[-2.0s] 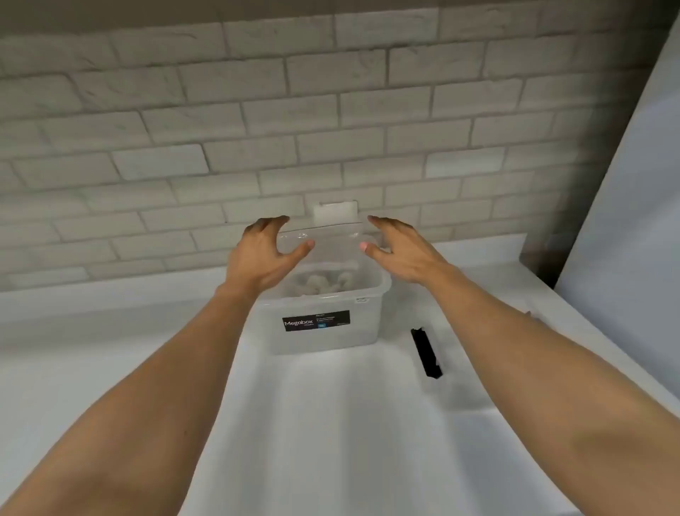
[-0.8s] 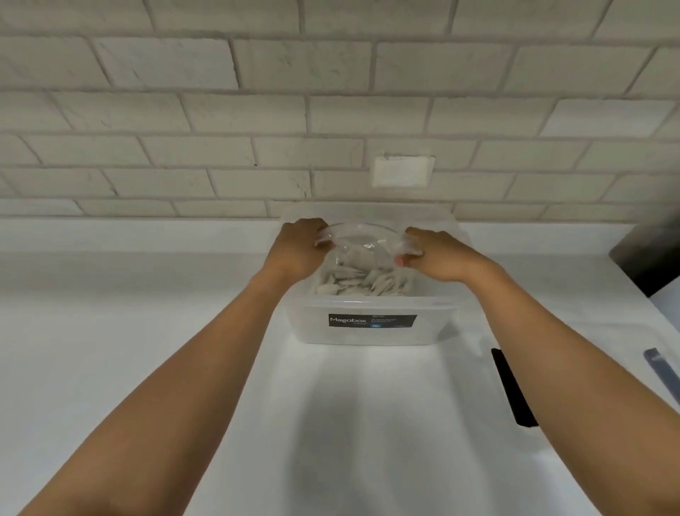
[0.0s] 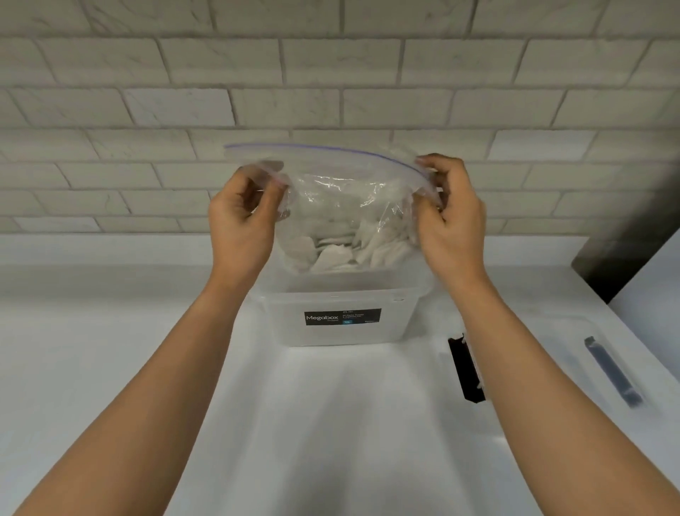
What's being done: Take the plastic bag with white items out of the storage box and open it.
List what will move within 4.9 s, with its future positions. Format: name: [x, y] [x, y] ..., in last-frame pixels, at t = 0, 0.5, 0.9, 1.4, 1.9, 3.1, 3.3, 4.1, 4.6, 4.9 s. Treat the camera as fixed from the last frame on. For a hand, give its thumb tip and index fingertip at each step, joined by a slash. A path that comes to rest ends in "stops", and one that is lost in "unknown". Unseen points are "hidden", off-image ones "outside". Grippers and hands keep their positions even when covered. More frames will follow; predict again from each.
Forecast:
clear zip bag of white sachets: [343, 218] [369, 393] [380, 415] [404, 415] [397, 429] [385, 431] [386, 434] [388, 422] [389, 430] [389, 429]
left hand: [282, 180]/[283, 180] [306, 335]/[325, 349] [353, 330]/[367, 350] [381, 360]/[367, 381] [402, 391]/[410, 408] [388, 361]/[392, 370] [395, 365]/[385, 355] [392, 339]/[389, 354] [393, 335]/[392, 355] [386, 337]/[392, 359]
right hand: [420, 194]/[420, 163] [423, 379]/[423, 385] [407, 397]/[408, 350] [439, 374]/[429, 374] [411, 405]/[416, 402] [393, 346]/[393, 349] [389, 365]/[393, 356] [401, 332]/[395, 344] [393, 336]/[402, 363] [400, 337]/[404, 361]

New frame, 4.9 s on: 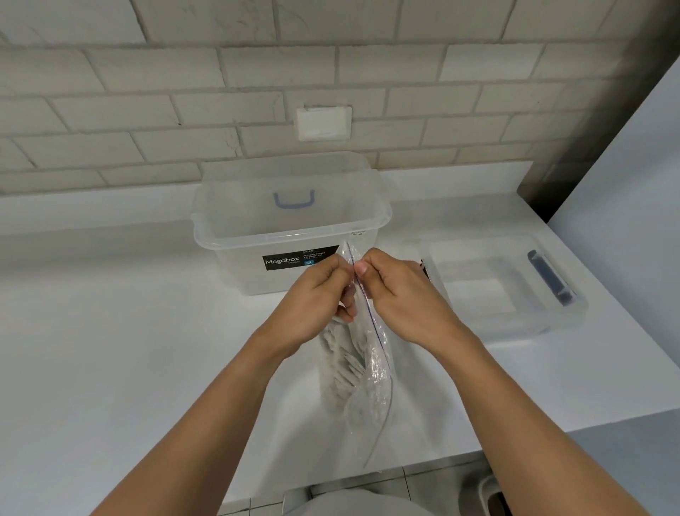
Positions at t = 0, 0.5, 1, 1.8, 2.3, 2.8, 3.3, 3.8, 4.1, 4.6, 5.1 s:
clear zip bag of white sachets: [357, 351] [367, 351] [368, 344] [384, 341] [373, 349] [384, 355] [366, 354] [336, 363] [340, 362] [351, 371] [357, 375]
left hand: [348, 265]/[355, 286] [353, 254]/[361, 280] [342, 260]/[350, 282] [353, 274]/[345, 277] [365, 305]/[367, 309] [367, 321]/[382, 325] [331, 309]/[347, 325] [300, 316]/[304, 343] [328, 313]/[303, 262] [310, 304]/[315, 298] [312, 329]/[297, 342]
right hand: [361, 263]/[367, 285] [367, 258]/[362, 285] [375, 245]/[371, 270] [427, 276]/[427, 304] [378, 301]/[370, 304] [405, 333]/[403, 346] [381, 344]/[383, 329] [408, 331]/[399, 328] [418, 313]/[405, 314] [400, 356]/[409, 356] [407, 346]/[413, 335]

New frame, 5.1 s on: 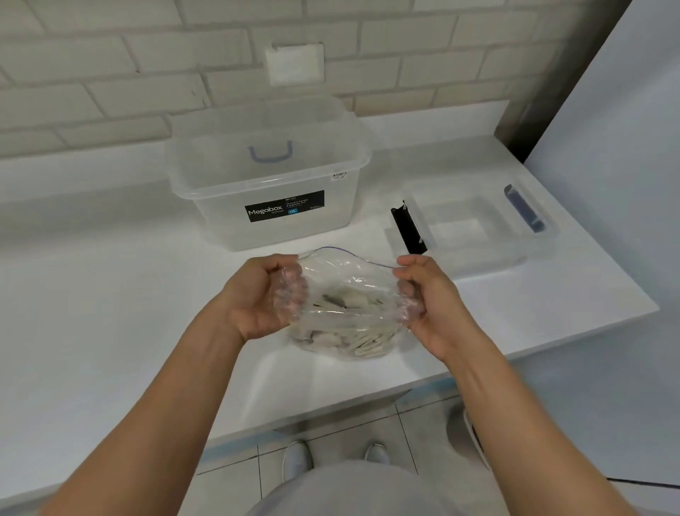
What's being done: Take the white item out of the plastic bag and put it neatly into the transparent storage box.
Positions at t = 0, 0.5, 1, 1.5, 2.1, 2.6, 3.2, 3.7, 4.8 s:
clear zip bag of white sachets: [347, 305] [337, 300] [338, 299] [342, 292] [337, 304] [337, 305] [347, 301] [340, 306] [340, 306]
white sachet: hidden hidden hidden hidden hidden hidden hidden [345, 300] [381, 256]
white sachet: hidden hidden hidden hidden hidden hidden hidden [330, 282] [341, 246]
left hand: [301, 267]/[287, 278] [321, 256]/[305, 255] [313, 318]/[310, 255] [324, 299]/[354, 288] [309, 329]/[324, 269] [301, 320]/[302, 283] [326, 302]/[321, 297] [311, 277]/[318, 278] [337, 222]/[346, 217]
right hand: [393, 276]/[398, 265] [361, 300]/[358, 284] [364, 316]/[369, 261] [367, 312]/[358, 319] [359, 335]/[359, 287] [367, 331]/[368, 304] [380, 312]/[368, 307] [362, 297]/[358, 303] [394, 249]/[393, 242]

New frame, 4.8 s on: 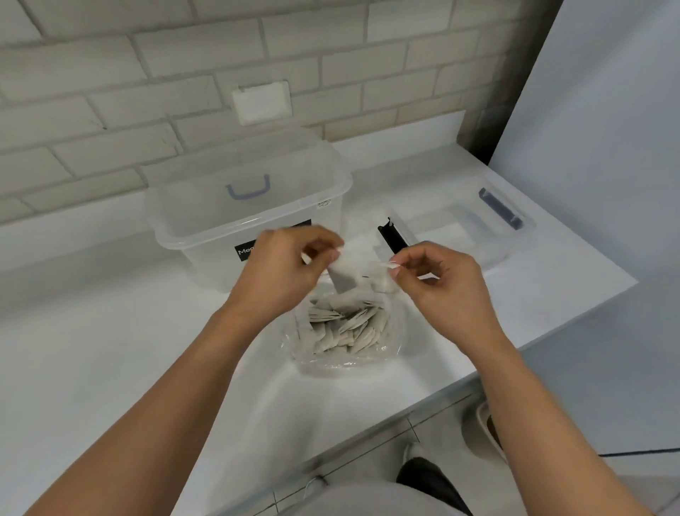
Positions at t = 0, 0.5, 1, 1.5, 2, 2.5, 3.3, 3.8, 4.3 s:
white sachet: [382, 279] [445, 197] [408, 242] [406, 242] [424, 229] hidden hidden hidden hidden
white sachet: [342, 275] [416, 168] [412, 195] [404, 204] [432, 209] [407, 238] hidden hidden hidden
left hand: [334, 252]/[343, 246] [409, 152]/[412, 145] [404, 181]/[410, 175] [403, 188]/[409, 184] [426, 187]/[425, 179] [427, 237]/[399, 203] [338, 285]/[340, 275] [323, 346]/[316, 340] [306, 309]/[311, 311]
right hand: [394, 270]/[392, 263] [454, 188]/[452, 186] [417, 235]/[416, 234] [412, 233]/[417, 230] [437, 193]/[434, 189] [417, 235]/[414, 236] [395, 252]/[391, 245] [354, 322]/[342, 324] [348, 300]/[336, 302]

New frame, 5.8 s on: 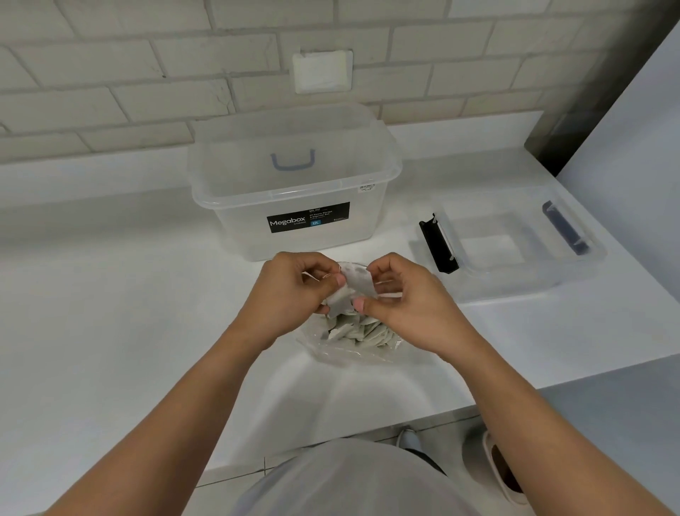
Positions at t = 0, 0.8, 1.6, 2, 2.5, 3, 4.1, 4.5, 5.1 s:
white sachet: [360, 282] [511, 182] [452, 252] [486, 246] hidden hidden hidden hidden hidden
white sachet: [339, 298] [396, 226] [476, 209] [496, 214] [459, 246] [452, 239] hidden hidden hidden
white sachet: hidden hidden hidden hidden hidden hidden hidden [367, 301] [389, 268]
white sachet: hidden hidden hidden hidden hidden hidden hidden [327, 297] [357, 268]
left hand: [339, 278]/[341, 278] [383, 215]/[388, 210] [467, 198]/[472, 193] [491, 199]/[495, 199] [478, 253]/[448, 213] [474, 247]/[450, 212] [325, 315]/[332, 320] [318, 281]/[328, 275] [346, 257]/[357, 255]
right hand: [354, 301]/[365, 282] [531, 173]/[528, 169] [457, 244]/[467, 242] [507, 207]/[499, 192] [467, 239]/[465, 239] [459, 249]/[469, 253] [368, 321]/[361, 323] [373, 284]/[363, 280] [403, 256]/[399, 251]

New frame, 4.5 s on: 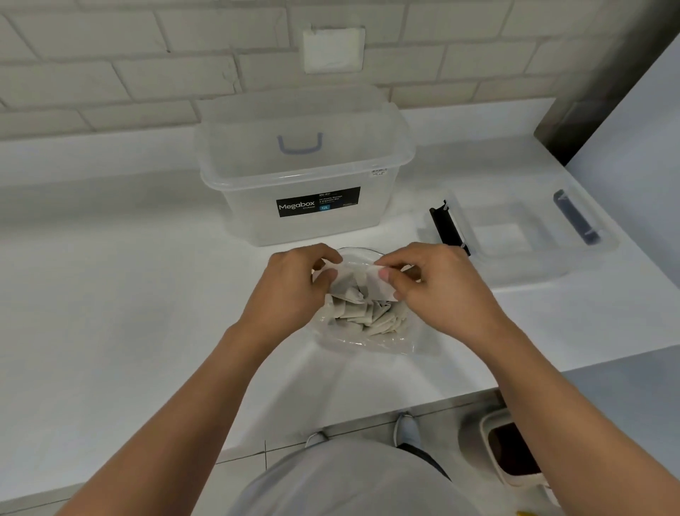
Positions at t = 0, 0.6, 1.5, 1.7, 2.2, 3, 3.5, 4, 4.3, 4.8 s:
white sachet: [380, 286] [406, 253] [474, 249] [468, 254] [502, 240] hidden hidden hidden hidden hidden
white sachet: [342, 281] [377, 252] [543, 171] [537, 183] [542, 193] [485, 243] [488, 240] hidden hidden hidden
left hand: [329, 266]/[340, 261] [360, 242]/[372, 240] [498, 170]/[502, 169] [491, 181]/[495, 180] [501, 191]/[505, 190] [497, 257]/[464, 200] [496, 253]/[467, 201] [369, 260]/[373, 252] [335, 307]/[342, 309] [340, 287]/[348, 280]
right hand: [387, 270]/[376, 266] [420, 241]/[416, 236] [481, 244]/[476, 240] [472, 249]/[476, 243] [533, 193]/[527, 179] [482, 256]/[476, 257] [491, 245]/[487, 245] [467, 252]/[466, 241] [379, 299]/[368, 305] [390, 296]/[372, 296]

